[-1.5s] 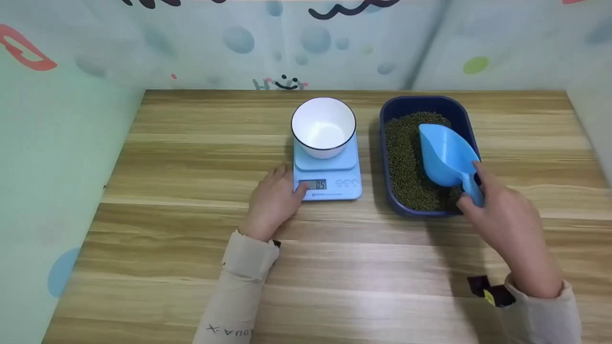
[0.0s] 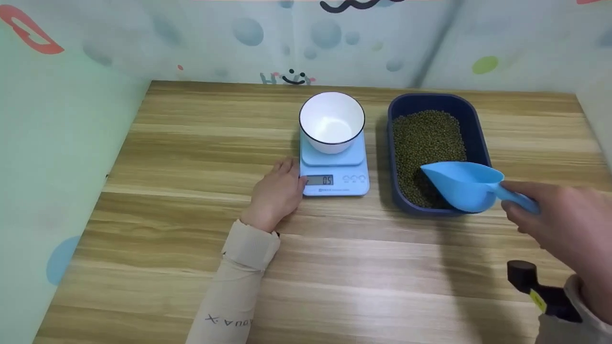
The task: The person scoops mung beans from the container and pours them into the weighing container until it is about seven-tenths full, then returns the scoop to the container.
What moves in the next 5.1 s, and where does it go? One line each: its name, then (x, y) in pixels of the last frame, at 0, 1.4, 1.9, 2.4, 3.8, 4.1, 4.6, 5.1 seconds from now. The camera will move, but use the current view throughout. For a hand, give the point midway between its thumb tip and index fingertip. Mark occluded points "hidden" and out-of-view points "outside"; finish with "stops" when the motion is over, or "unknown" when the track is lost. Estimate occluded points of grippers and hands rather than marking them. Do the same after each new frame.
light blue plastic scoop: (471, 186) (442, 161) (432, 147) (430, 143) (454, 138) (466, 130) (481, 114) (461, 107)
right hand: (507, 188) (462, 159) (448, 151) (445, 154) (475, 158) (486, 152) (504, 144) (490, 135)

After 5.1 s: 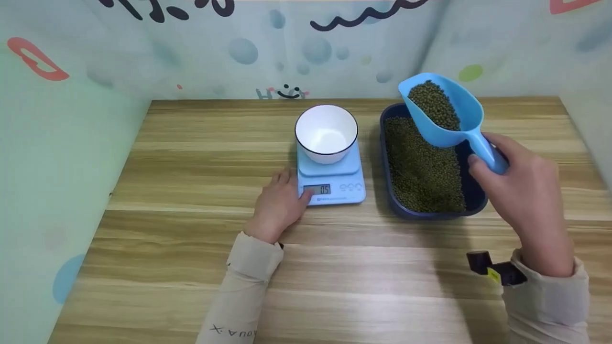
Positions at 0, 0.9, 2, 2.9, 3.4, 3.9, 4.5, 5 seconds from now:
light blue plastic scoop: (447, 115) (371, 114) (366, 117) (366, 116) stops
right hand: (476, 140) (400, 128) (398, 132) (395, 131) (394, 132) (391, 132) (389, 133) (385, 134)

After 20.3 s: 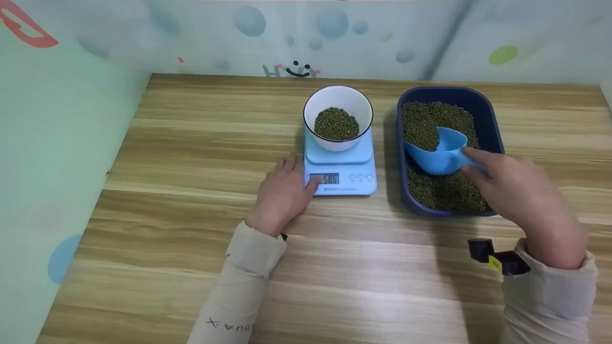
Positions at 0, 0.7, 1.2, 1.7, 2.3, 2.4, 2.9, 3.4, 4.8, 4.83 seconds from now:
light blue plastic scoop: (440, 153) (439, 146) (434, 140) (434, 139) (435, 139) (437, 139) (438, 139) (437, 138) (468, 132) (469, 131)
right hand: (460, 150) (459, 155) (447, 154) (451, 164) (456, 170) (458, 171) (457, 173) (459, 166) (499, 164) (500, 164)

